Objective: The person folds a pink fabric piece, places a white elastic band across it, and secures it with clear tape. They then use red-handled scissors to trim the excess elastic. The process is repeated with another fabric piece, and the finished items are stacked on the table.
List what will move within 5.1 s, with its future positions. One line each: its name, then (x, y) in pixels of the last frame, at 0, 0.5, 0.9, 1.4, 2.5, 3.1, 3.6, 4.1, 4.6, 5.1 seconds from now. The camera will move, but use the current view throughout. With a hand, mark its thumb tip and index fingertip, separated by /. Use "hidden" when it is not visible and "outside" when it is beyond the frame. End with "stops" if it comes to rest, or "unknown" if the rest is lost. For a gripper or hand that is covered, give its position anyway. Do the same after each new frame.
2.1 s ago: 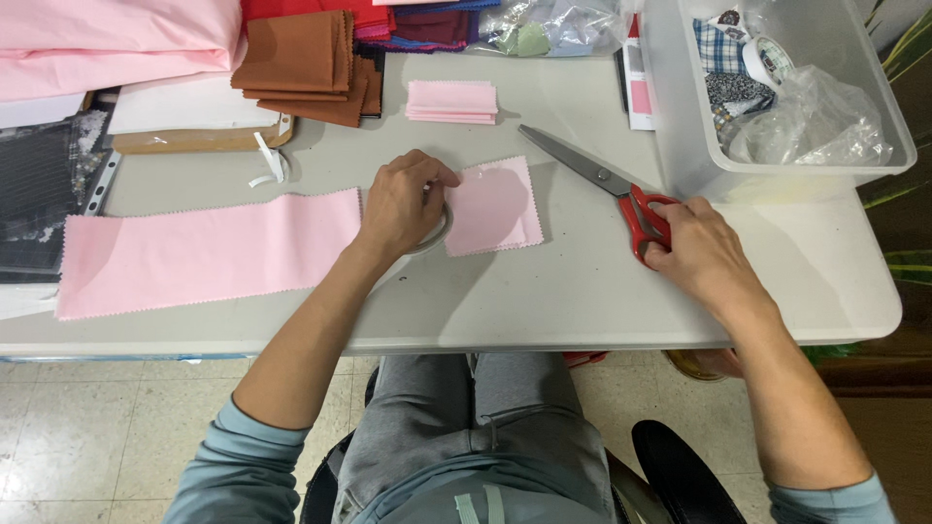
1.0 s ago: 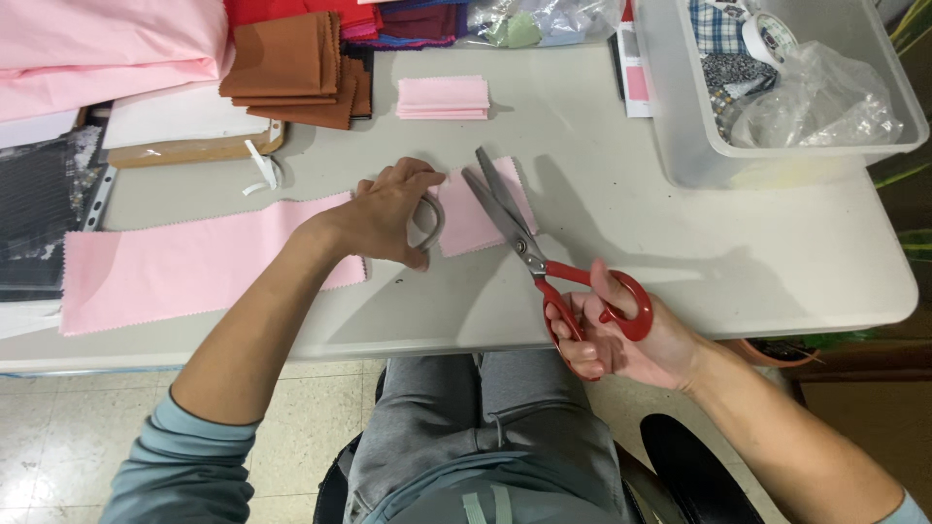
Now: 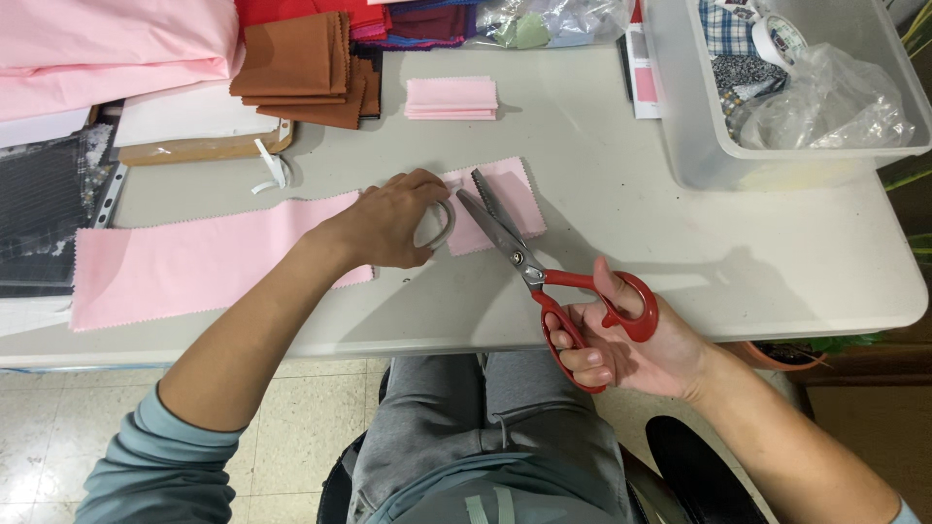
red-handled scissors: (532, 272) (567, 180) (467, 117) (458, 121) (491, 135) (541, 284) (506, 278) (499, 268) (495, 269) (493, 274)
thin roll of white tape: (430, 223) (426, 227) (425, 226) (427, 226) (421, 219) (403, 208) stops
left hand: (419, 256)/(443, 199) (417, 261)/(438, 203) (421, 258)/(437, 203) (423, 256)/(438, 204) (426, 253)/(418, 205) (421, 233)/(424, 193) (421, 225)/(421, 187) stops
right hand: (601, 254)/(551, 326) (561, 231)/(564, 245) (460, 163)/(477, 163) (445, 162)/(466, 162) (486, 173)/(495, 187) (614, 285)/(550, 350) (585, 275)/(519, 335) (574, 267)/(512, 320) (556, 276)/(507, 321) (547, 284)/(506, 324)

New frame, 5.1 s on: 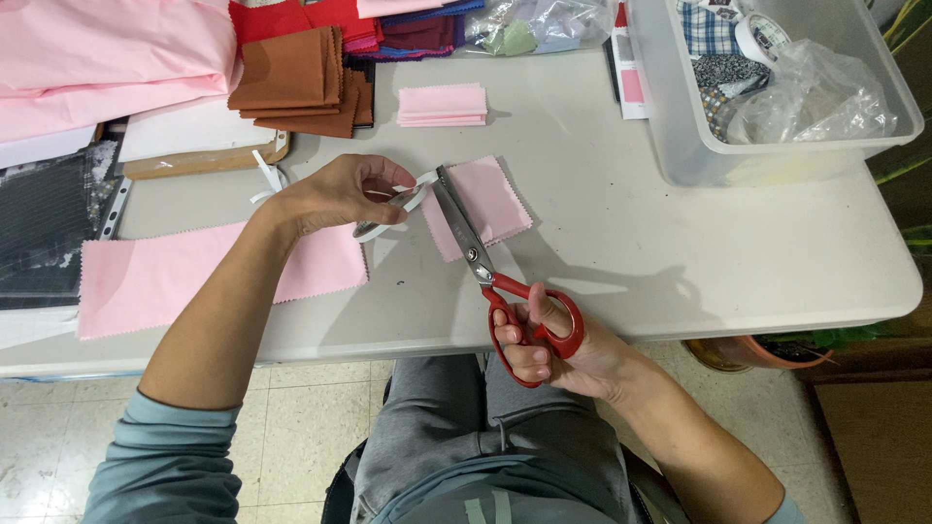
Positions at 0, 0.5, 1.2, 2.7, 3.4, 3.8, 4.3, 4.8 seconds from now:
thin roll of white tape: (390, 211) (386, 208) (377, 212) (383, 234) stops
small pink fabric square: (479, 208) (479, 208) (479, 208) (471, 204) (476, 207) (495, 185) (507, 188) (505, 188)
left hand: (406, 225)/(409, 188) (401, 221)/(405, 186) (392, 217)/(401, 188) (457, 168)/(447, 157) (454, 188)/(457, 168) (475, 166)/(474, 149) (489, 172)/(490, 143) (490, 173)/(492, 149)
right hand: (534, 279)/(496, 320) (539, 273)/(499, 315) (533, 270)/(495, 321) (515, 270)/(505, 334) (512, 282)/(507, 335) (505, 281)/(501, 328) (488, 294)/(510, 319) (506, 325)/(532, 284)

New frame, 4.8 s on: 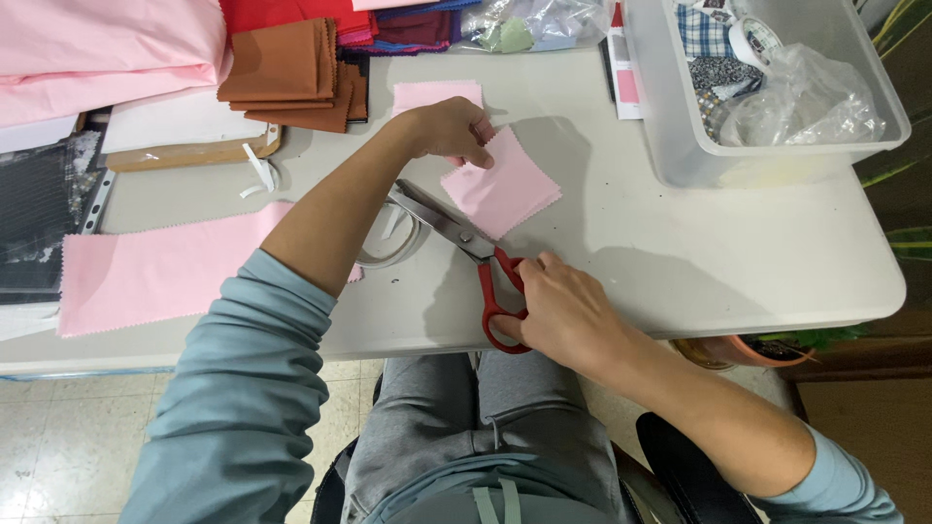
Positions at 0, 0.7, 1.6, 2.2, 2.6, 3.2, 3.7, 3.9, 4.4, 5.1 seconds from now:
small pink fabric square: (501, 183) (498, 183) (494, 182) (493, 178) (500, 147) (495, 140) (472, 123) (473, 141) (481, 139) (488, 166)
left hand: (487, 168)/(488, 144) (481, 166)/(481, 142) (474, 166)/(474, 138) (458, 176)/(465, 154) (459, 187)/(472, 144) (476, 110)/(455, 110) (437, 121)/(422, 117) (443, 162)/(422, 125) (452, 147)/(454, 114) (457, 191)/(462, 142)
right hand: (503, 321)/(528, 279) (538, 167)/(559, 144) (492, 155)/(494, 117) (505, 153)/(498, 130) (501, 99)/(509, 113) (523, 106)/(513, 78) (496, 147)/(513, 122) (505, 132)/(498, 105) (513, 162)/(492, 103) (546, 164)/(533, 154)

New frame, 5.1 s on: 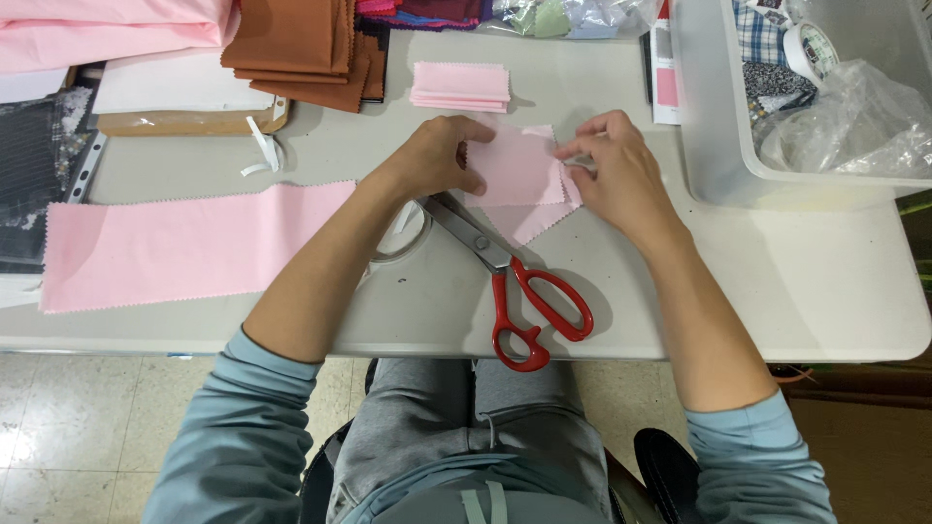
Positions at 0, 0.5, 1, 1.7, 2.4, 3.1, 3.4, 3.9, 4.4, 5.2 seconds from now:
left hand: (476, 192)/(486, 138) (479, 193)/(490, 137) (475, 195)/(485, 141) (474, 193)/(485, 138) (491, 216)/(496, 209) (487, 212)/(496, 206) (486, 214)/(494, 205) (486, 218)/(494, 207) (486, 220)/(494, 210) (483, 213)/(486, 182)
right hand: (575, 173)/(563, 160) (566, 184)/(547, 186) (564, 188)/(545, 190) (551, 209)/(544, 189) (556, 194)/(545, 190) (546, 196)/(538, 196) (543, 195)/(541, 197) (547, 192)/(552, 198) (570, 213)/(555, 213) (552, 206)/(526, 175)

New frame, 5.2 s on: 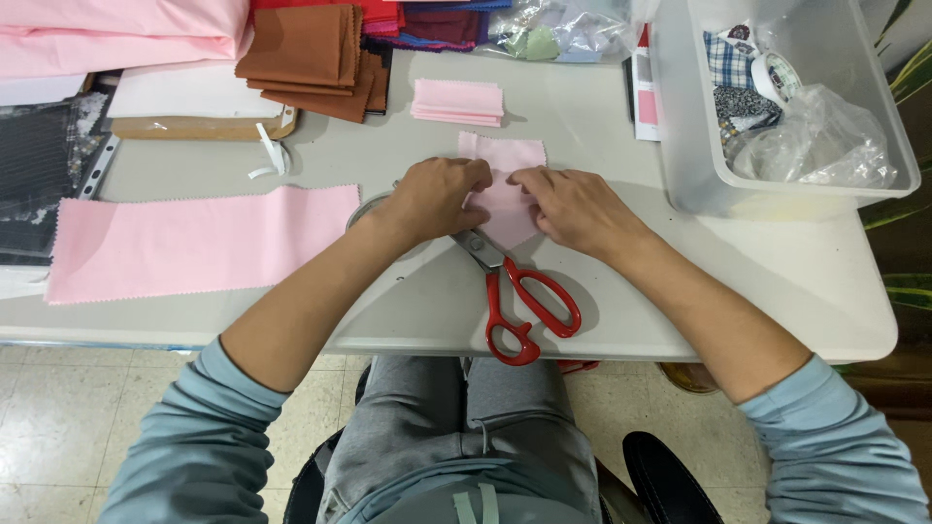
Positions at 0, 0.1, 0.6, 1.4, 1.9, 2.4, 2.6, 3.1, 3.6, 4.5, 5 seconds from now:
small pink fabric square: (502, 169) (503, 167) (500, 157) (498, 156) (501, 153) (500, 153) (499, 153) (500, 152) (506, 154) (470, 110) (483, 119)
left hand: (478, 216)/(480, 186) (474, 211)/(481, 185) (460, 166)/(453, 142) (452, 164)/(444, 125) (526, 198)/(498, 171) (528, 195)/(498, 168) (527, 196)/(496, 171) (506, 190)/(492, 169) (490, 181)/(479, 164) (468, 100)/(450, 95) (452, 116)/(430, 117)
right hand: (542, 208)/(519, 179) (542, 200)/(522, 170) (540, 155)/(553, 123) (536, 152)/(555, 124) (536, 151)/(557, 124) (538, 151)/(557, 121) (536, 154)/(556, 123) (529, 174)/(523, 168) (553, 171)/(538, 164) (499, 126)/(529, 92) (513, 132)/(518, 92)

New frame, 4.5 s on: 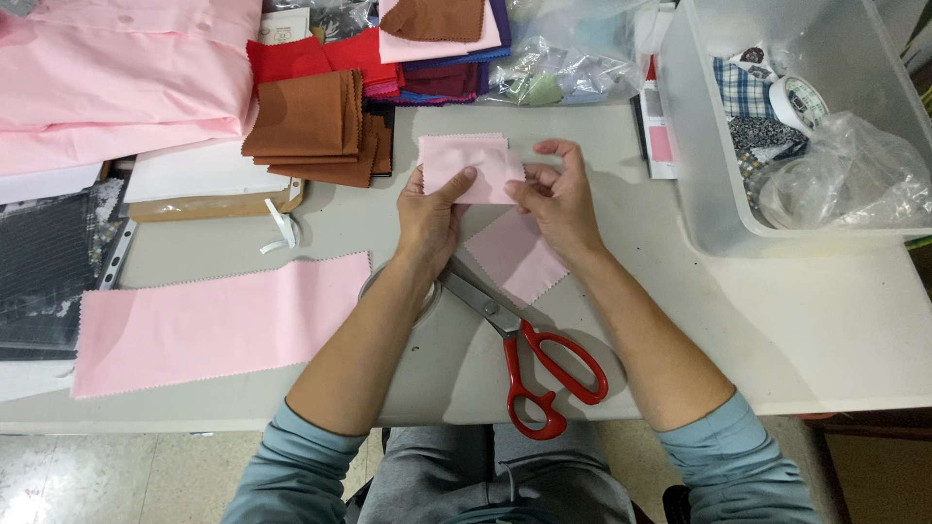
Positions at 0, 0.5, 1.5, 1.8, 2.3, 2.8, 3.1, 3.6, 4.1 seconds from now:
small pink fabric square: (475, 172) (490, 178) (497, 198) (487, 193) (481, 189) (483, 191) (479, 183) (484, 183) (489, 187)
left hand: (472, 162)/(454, 157) (458, 175)/(436, 178) (494, 169)/(483, 151) (476, 157)/(471, 142) (455, 153)/(446, 138) (473, 161)/(463, 145) (460, 157)/(452, 146) (452, 162)/(443, 151) (448, 166)/(447, 155)
right hand: (506, 188)/(534, 150) (521, 190)/(523, 151) (492, 169)/(496, 164) (491, 175)/(494, 176) (509, 181)/(513, 182) (486, 176)/(490, 173) (508, 174)/(510, 172) (525, 167)/(529, 170) (537, 154)/(534, 151)

